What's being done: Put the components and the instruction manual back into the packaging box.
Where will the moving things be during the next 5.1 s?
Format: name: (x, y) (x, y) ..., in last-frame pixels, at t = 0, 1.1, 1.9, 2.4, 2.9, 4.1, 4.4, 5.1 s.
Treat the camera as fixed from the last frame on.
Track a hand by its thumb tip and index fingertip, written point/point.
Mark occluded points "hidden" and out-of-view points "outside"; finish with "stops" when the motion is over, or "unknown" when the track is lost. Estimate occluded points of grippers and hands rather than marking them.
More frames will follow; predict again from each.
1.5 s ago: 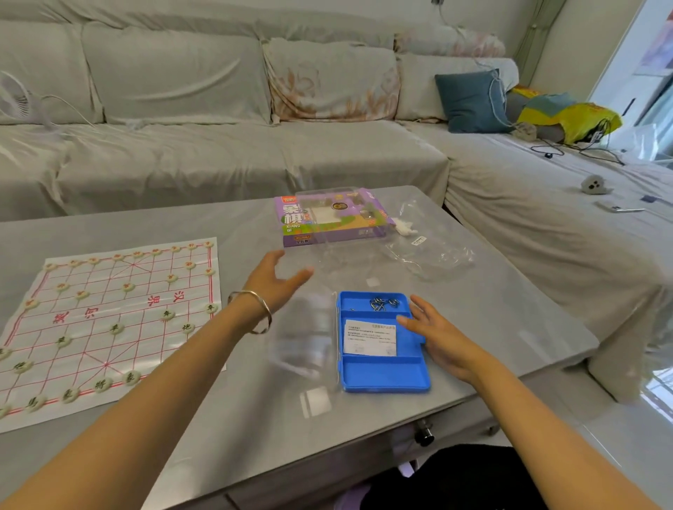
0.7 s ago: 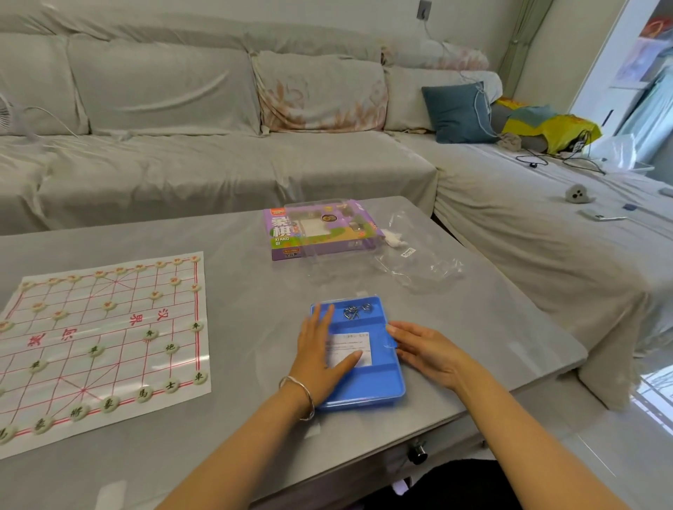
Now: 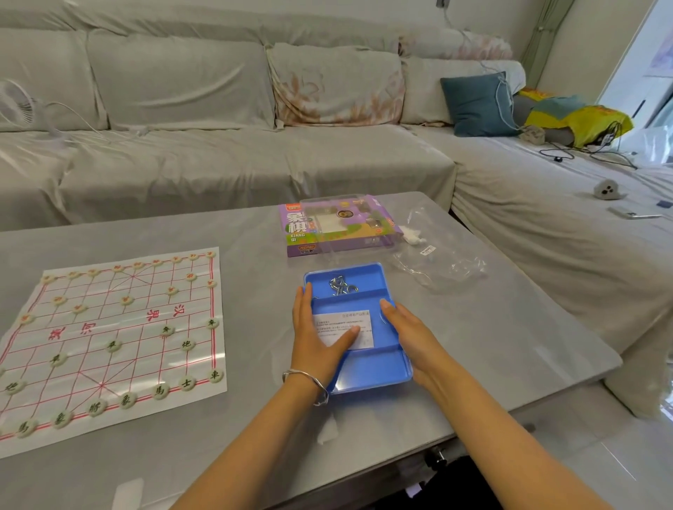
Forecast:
blue plastic case with clear lid: (355, 327) (315, 303) (326, 281) (406, 255) (384, 241) (333, 294) (324, 300) (360, 330)
clear plastic blister tray: (352, 233) (352, 233) (352, 233) (346, 224) (270, 217) (205, 261) (226, 269) (264, 369)
left hand: (355, 328)/(310, 285) (315, 299)/(277, 254) (319, 270)/(287, 235) (342, 240)/(342, 250) (279, 257)/(271, 246) (262, 309)/(237, 289) (240, 299)/(284, 298) (223, 300)/(233, 311)
right hand: (377, 294)/(369, 298) (341, 288)/(327, 290) (352, 275)/(343, 269) (436, 246)/(428, 247) (408, 237)/(395, 237) (353, 283)/(341, 282) (341, 286)/(328, 288) (357, 317)/(348, 319)

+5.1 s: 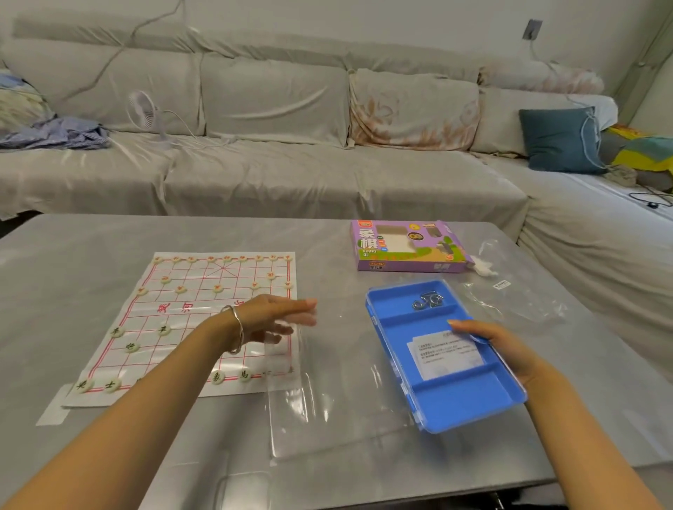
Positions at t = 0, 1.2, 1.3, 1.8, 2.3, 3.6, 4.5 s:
blue plastic case with clear lid: (444, 353) (392, 351) (390, 350) (376, 358) (392, 328) (481, 292) (472, 326)
clear plastic blister tray: (336, 373) (387, 396) (385, 396) (379, 394) (389, 356) (476, 305) (480, 345)
purple chess packaging box: (408, 245) (408, 245) (408, 245) (408, 245) (408, 245) (366, 240) (368, 258)
left hand: (319, 303)/(317, 314) (335, 363)/(340, 368) (335, 363)/(339, 368) (350, 372)/(336, 370) (363, 339)/(354, 334) (410, 280)/(395, 247) (350, 252)/(352, 247)
right hand: (444, 340)/(429, 341) (401, 330)/(416, 314) (402, 330)/(414, 315) (396, 328)/(414, 323) (413, 317)/(402, 317) (498, 289)/(497, 289) (497, 312)/(513, 274)

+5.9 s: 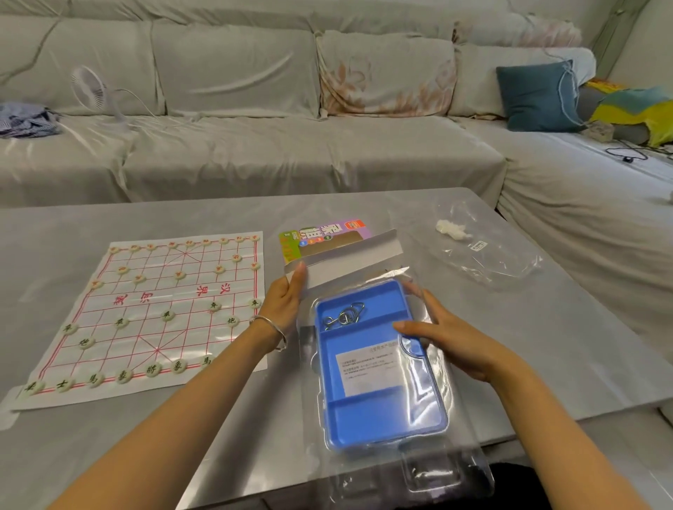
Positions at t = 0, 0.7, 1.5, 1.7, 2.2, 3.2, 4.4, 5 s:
blue plastic case with clear lid: (376, 364) (376, 369) (380, 363) (370, 359) (384, 354) (354, 313) hidden hidden
clear plastic blister tray: (387, 391) (385, 399) (389, 393) (379, 385) (396, 380) (360, 349) (369, 202) hidden
purple chess packaging box: (336, 258) (336, 261) (336, 257) (332, 250) (342, 253) (350, 257) (362, 270) (365, 253)
left hand: (300, 264)/(319, 268) (302, 263)/(319, 265) (301, 264)/(319, 266) (292, 259)/(308, 255) (307, 256)/(323, 258) (302, 243)/(315, 252) (313, 188)/(302, 180) (289, 163)/(311, 146)
right hand: (393, 324)/(397, 278) (402, 312)/(384, 321) (398, 308)/(390, 295) (394, 303)/(394, 280) (405, 299)/(408, 282) (443, 391)/(411, 279) (415, 196)/(417, 197) (435, 178)/(416, 166)

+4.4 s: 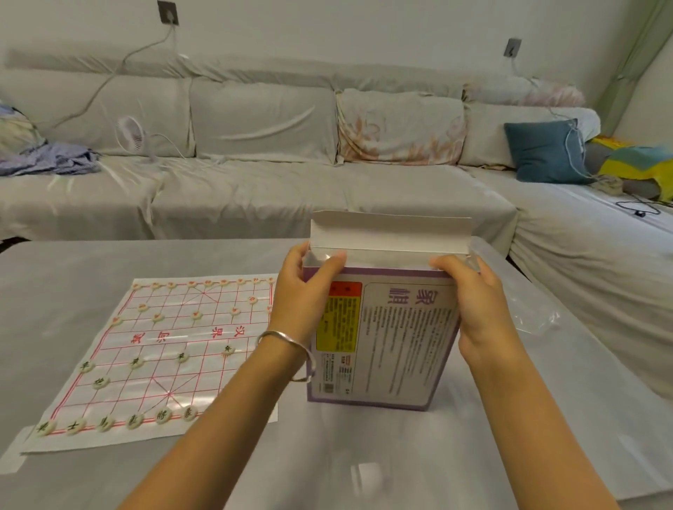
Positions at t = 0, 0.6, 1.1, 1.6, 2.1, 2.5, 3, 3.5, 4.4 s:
blue plastic case with clear lid: hidden hidden hidden hidden hidden hidden (378, 290) (374, 213) (358, 249)
purple chess packaging box: (383, 331) (384, 317) (382, 313) (384, 316) (382, 319) (396, 323) (401, 298) (386, 222) (368, 256)
clear plastic wrapper with white scrap: (526, 305) (526, 305) (526, 305) (526, 305) (526, 305) (526, 305) (526, 305) (526, 305) (464, 264)
left hand: (337, 247)/(326, 238) (315, 222)/(336, 207) (335, 223)/(344, 220) (340, 230)/(341, 236) (339, 241)/(332, 224) (369, 264)/(359, 254) (371, 267)/(355, 244) (335, 229)/(323, 227) (345, 249)/(331, 237)
right hand: (434, 257)/(435, 258) (452, 240)/(434, 228) (453, 230)/(438, 231) (447, 246)/(441, 248) (434, 248)/(440, 238) (451, 262)/(460, 260) (460, 279)/(455, 275) (437, 219)/(430, 220) (446, 265)/(461, 252)

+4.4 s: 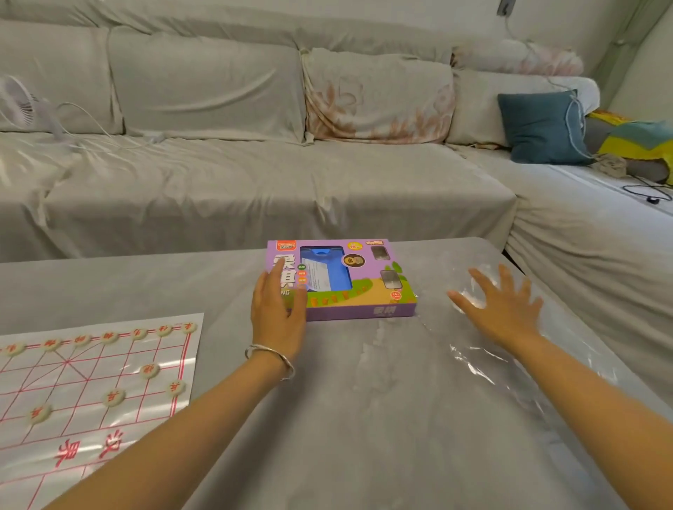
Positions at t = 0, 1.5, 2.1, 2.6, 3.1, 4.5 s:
left hand: (299, 280)/(279, 259) outside/(343, 502) (207, 493)/outside outside unknown
right hand: (450, 293)/(469, 269) outside/(340, 462) unknown

